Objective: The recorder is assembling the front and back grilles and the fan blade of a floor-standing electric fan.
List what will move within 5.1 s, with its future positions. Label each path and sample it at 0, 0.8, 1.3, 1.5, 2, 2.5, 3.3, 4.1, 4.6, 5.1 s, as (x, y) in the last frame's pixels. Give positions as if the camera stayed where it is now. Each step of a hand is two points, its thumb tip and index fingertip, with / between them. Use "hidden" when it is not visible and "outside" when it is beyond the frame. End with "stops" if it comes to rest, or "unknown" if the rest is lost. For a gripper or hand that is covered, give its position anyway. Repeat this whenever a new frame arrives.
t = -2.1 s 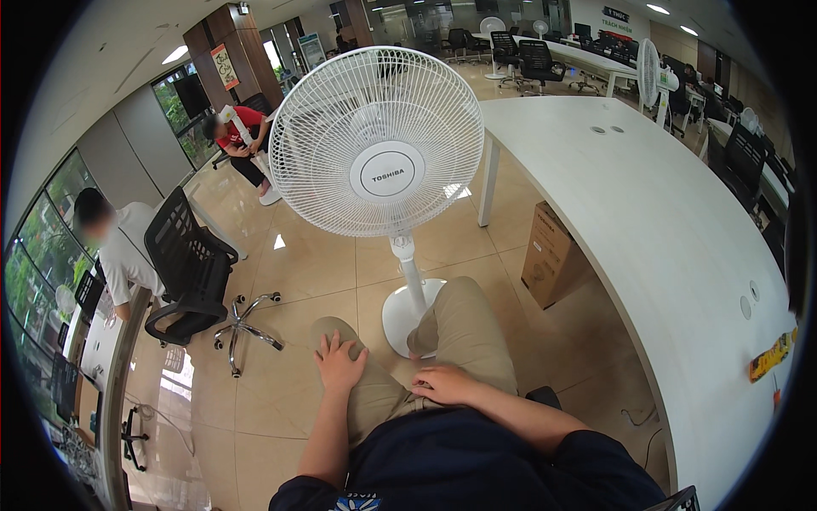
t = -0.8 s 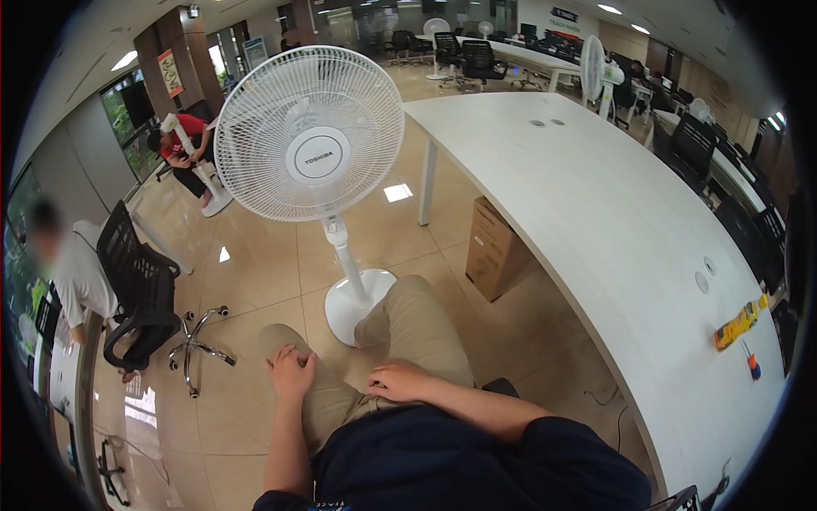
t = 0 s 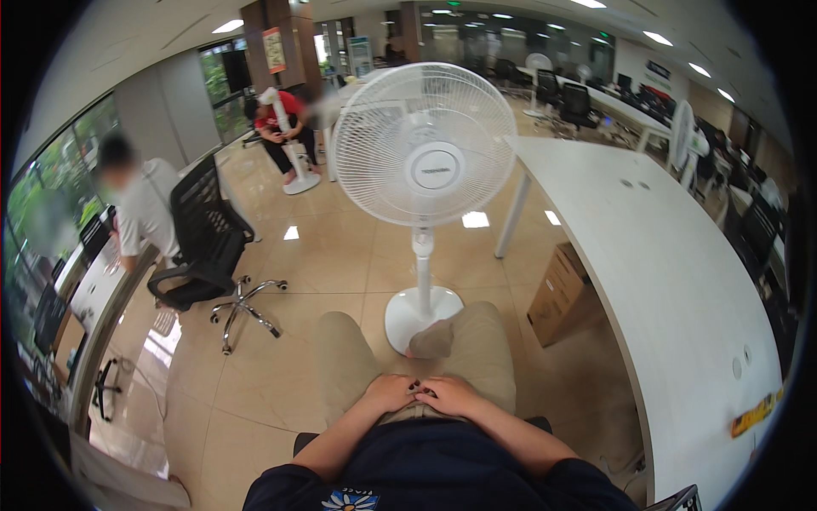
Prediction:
left hand: (420, 396)/(415, 386) (431, 394)/(427, 386) (407, 402)/(404, 384) (333, 418)/(319, 404) (330, 439)/(319, 441) (333, 454)/(320, 448) (333, 441)/(321, 437) (328, 443)/(316, 440) (318, 451)/(303, 451) (317, 447)/(306, 452)

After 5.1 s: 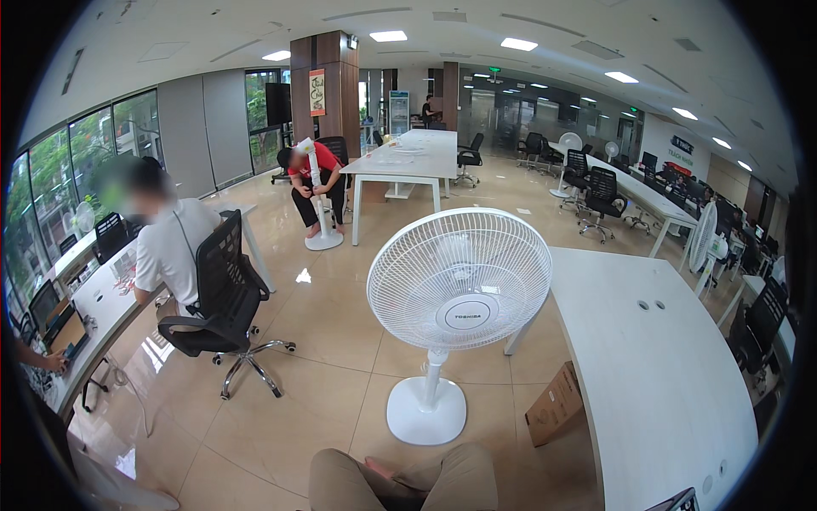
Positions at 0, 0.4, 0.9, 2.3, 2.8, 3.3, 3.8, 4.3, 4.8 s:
left hand: outside outside/(299, 509) outside (360, 458)/(340, 442) (400, 475)/(394, 463) (404, 472)/(400, 463) (399, 483)/(397, 473) (403, 476)/(400, 471) (404, 472)/(402, 470)
right hand: outside/(505, 508) outside/(502, 507) outside (468, 468)/(491, 455) (466, 489)/(478, 478) (473, 487)/(480, 481) stops

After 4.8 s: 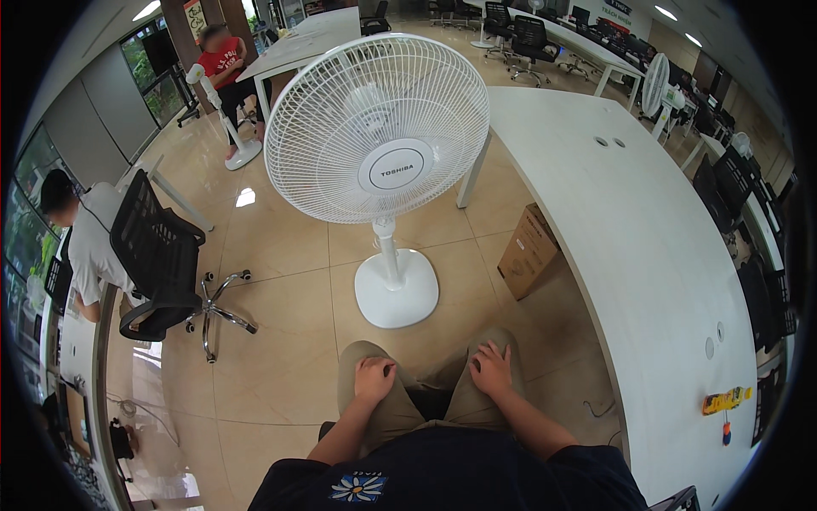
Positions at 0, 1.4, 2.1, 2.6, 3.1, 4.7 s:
left hand: (393, 367)/(391, 365) (399, 366)/(395, 362) (390, 372)/(381, 366) (368, 372)/(362, 369) (350, 369)/(331, 360) (354, 355)/(336, 350)
right hand: (473, 365)/(475, 360) (475, 363)/(478, 359) (462, 356)/(467, 349) (439, 344)/(442, 340) (438, 348)/(440, 345) (404, 213)/(393, 216)

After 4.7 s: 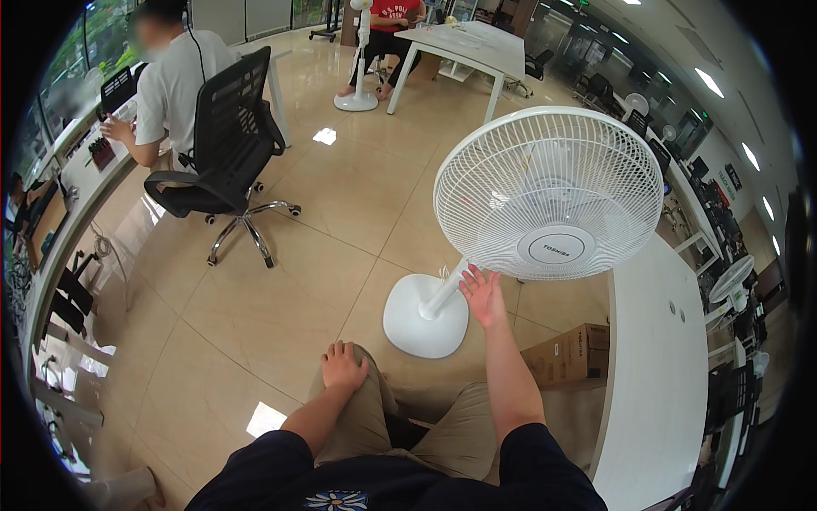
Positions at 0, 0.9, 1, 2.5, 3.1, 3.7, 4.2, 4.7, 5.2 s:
right hand: (498, 269)/(483, 263) (509, 273)/(486, 261) (507, 272)/(483, 260) (481, 422)/(502, 411) (481, 423)/(501, 412) (481, 420)/(501, 407) (480, 390)/(493, 380) (483, 388)/(497, 376) (478, 394)/(489, 380)

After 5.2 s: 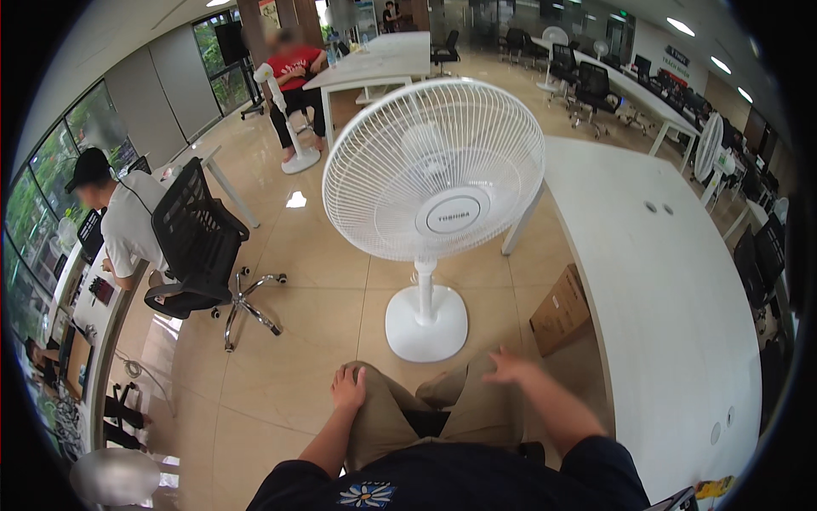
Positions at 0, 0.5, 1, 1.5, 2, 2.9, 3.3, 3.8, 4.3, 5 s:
left hand: (365, 372)/(355, 367) (364, 358)/(361, 355) (380, 263)/(388, 259) (385, 243)/(402, 238) (381, 246)/(402, 241) (384, 249)/(402, 244) (386, 252)/(402, 251) (386, 253)/(403, 250) (369, 256)/(381, 250) (334, 234)/(345, 223)
right hand: (484, 374)/(492, 356) (543, 221)/(537, 218) (533, 208)/(519, 201) (525, 215)/(514, 206) (525, 215)/(514, 208) (524, 217)/(511, 210) (524, 218)/(512, 213) (521, 225)/(510, 214) (525, 219)/(512, 214) (526, 219)/(512, 214)

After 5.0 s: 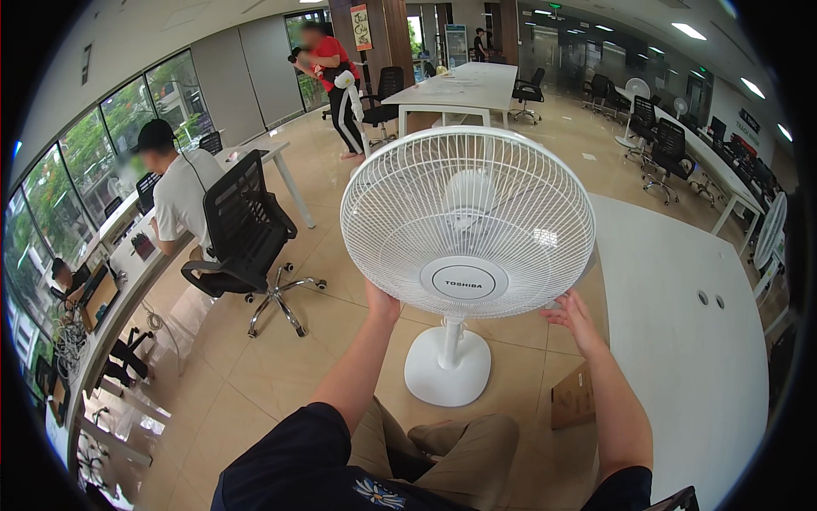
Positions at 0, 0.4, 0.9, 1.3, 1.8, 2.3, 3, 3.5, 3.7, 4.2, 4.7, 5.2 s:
white Toshiba fan front grille: (463, 278) (462, 276) (464, 272) (465, 281) (474, 274) (477, 269) (464, 273) (464, 272) (463, 273) (474, 271) (462, 268) (460, 265)
left hand: (369, 262)/(385, 252) (371, 261)/(381, 249) (370, 265)/(376, 255) (372, 268)/(383, 257) (412, 287)/(423, 280) (411, 288)/(436, 286) (416, 288)/(436, 288) (417, 288)/(440, 291) stops
right hand: (570, 294)/(558, 283) (570, 293)/(558, 282) (567, 294)/(560, 279) (571, 296)/(563, 282) (577, 294)/(564, 282) (575, 294)/(563, 281) (559, 296)/(549, 295) (541, 313)/(546, 294) (533, 319)/(547, 291) (538, 309)/(545, 291) (536, 314)/(540, 299) (535, 313)/(541, 298)

